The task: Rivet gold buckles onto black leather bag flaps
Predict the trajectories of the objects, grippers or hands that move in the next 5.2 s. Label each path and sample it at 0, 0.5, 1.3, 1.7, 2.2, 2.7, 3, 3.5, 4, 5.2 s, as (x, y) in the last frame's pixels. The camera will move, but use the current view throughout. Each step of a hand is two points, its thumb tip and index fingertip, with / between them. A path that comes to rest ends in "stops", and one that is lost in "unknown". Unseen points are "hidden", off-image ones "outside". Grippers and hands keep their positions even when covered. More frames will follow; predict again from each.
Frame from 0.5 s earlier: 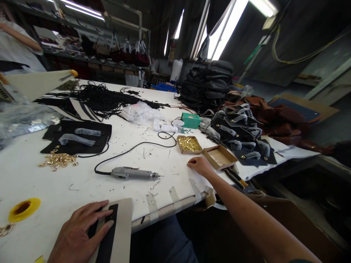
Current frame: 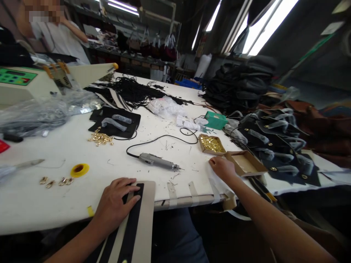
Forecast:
black leather bag flap with beige backing: (132, 226) (129, 239) (126, 244) (125, 244) (126, 242) (127, 240) (128, 240) (127, 243) (126, 244) (132, 241)
gray electric screwdriver: (159, 161) (159, 161) (159, 161) (159, 161) (159, 161) (157, 161) (155, 152) (150, 157) (146, 163) (151, 164)
right hand: (212, 160)/(212, 164) (178, 176)/(179, 179) (138, 190)/(138, 192) (137, 190)/(139, 192) (138, 189)/(137, 192) (155, 166)/(156, 158) (152, 157)/(149, 156) (119, 169)/(130, 167) (114, 178)/(124, 174) (125, 179)/(132, 182)

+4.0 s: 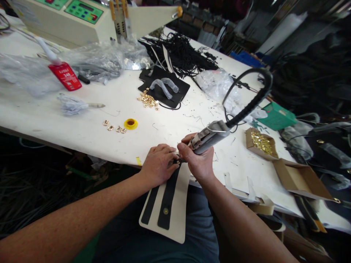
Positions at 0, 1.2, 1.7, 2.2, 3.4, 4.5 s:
black leather bag flap with beige backing: (166, 200) (171, 201) (172, 199) (171, 193) outside (191, 207)
gray electric screwdriver: (206, 140) (210, 143) (204, 144) (203, 138) (207, 149) (207, 149)
left hand: (176, 164)/(178, 159) (180, 165)/(180, 160) (180, 166)/(181, 159) (180, 165)/(180, 151) unknown
right hand: (177, 144)/(182, 144) (185, 149)/(189, 154) (182, 149)/(187, 154) (201, 143)/(203, 138) outside (209, 243)/(203, 227)

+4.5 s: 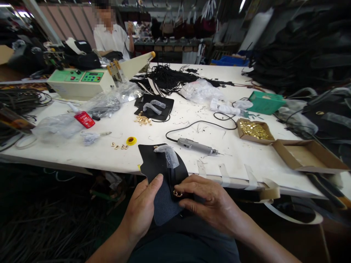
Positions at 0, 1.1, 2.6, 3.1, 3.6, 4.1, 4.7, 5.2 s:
black leather bag flap with beige backing: (165, 181) (169, 183) (207, 169) hidden hidden hidden hidden hidden
right hand: (180, 203)/(173, 192) (190, 190)/(192, 174) (242, 193)/(230, 192) unknown

